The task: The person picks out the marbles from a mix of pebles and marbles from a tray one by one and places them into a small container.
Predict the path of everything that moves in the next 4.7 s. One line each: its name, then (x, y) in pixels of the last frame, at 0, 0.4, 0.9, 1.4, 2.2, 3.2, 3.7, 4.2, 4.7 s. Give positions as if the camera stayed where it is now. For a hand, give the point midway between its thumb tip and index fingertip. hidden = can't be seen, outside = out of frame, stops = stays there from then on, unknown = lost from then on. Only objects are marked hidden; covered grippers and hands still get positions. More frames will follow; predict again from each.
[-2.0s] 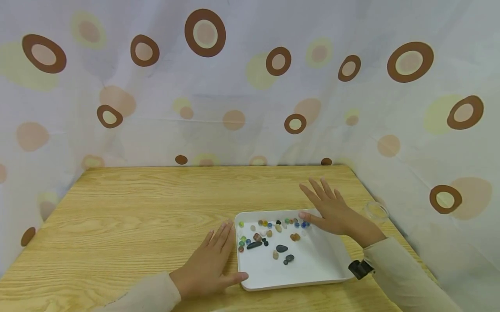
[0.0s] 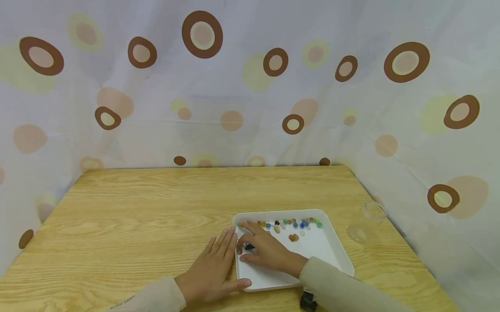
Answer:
brown marble: (239, 250) (239, 251) (244, 248) (283, 226) (373, 203) (374, 204) (356, 234) stops
right hand: (246, 250) (247, 250) (251, 246) (288, 226) (373, 202) (376, 205) (375, 205) (376, 204) (354, 196)

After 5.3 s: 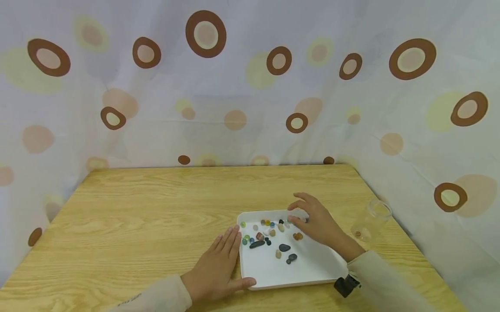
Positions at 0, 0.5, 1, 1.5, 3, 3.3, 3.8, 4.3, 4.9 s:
blue marble: (252, 240) (252, 240) (252, 240) (252, 240) (272, 224) (312, 211) (376, 198) (383, 206) (383, 206)
right hand: (293, 212) (267, 227) (261, 234) (259, 233) (279, 223) (317, 211) (378, 198) (384, 205) (384, 205)

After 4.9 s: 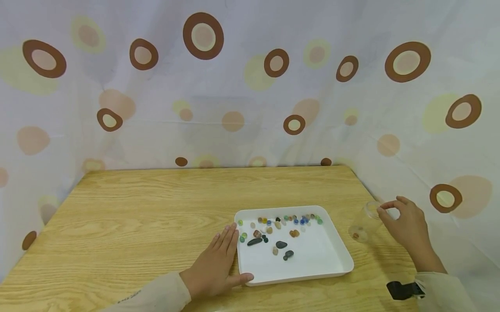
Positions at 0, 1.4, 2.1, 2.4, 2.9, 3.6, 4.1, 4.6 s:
blue marble: (380, 207) (365, 232) stops
green marble: (245, 235) (245, 235) (245, 235) (245, 235) (243, 235) (244, 236) (259, 223) (312, 202)
right hand: (380, 207) (292, 207) (251, 228) (251, 230) (250, 232) (251, 233) (265, 223) (315, 201)

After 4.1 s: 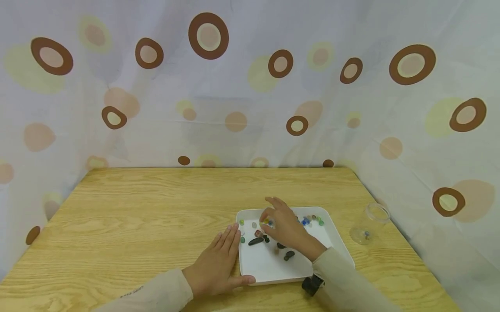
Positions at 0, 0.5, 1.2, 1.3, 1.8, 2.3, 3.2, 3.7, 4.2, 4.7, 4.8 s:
green marble: (262, 223) (314, 203) (377, 206) (377, 206) (375, 207) (375, 207) hidden hidden hidden hidden hidden
right hand: (267, 223) (317, 202) (379, 204) (378, 205) (375, 207) (375, 206) (334, 195) (276, 204) (252, 220) stops

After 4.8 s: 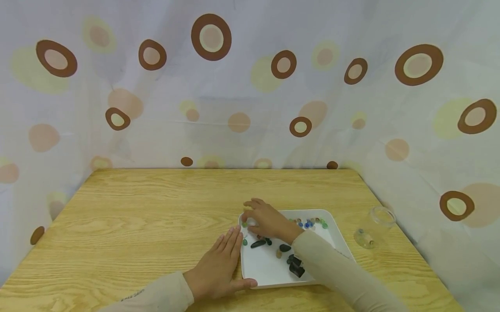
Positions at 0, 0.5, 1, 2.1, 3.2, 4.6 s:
yellow-green marble: (245, 224) (246, 225) (258, 218) (392, 204) (388, 211) hidden
right hand: (251, 223) (252, 225) (264, 218) (392, 203) (389, 210) (293, 206)

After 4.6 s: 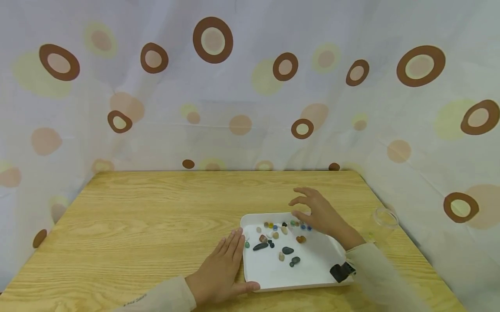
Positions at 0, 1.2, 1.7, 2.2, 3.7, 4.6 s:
brown marble: (266, 224) (266, 225) (266, 226) (269, 217) (386, 212) (386, 212)
right hand: (296, 208) (271, 225) (271, 226) (273, 217) (385, 211) (385, 211)

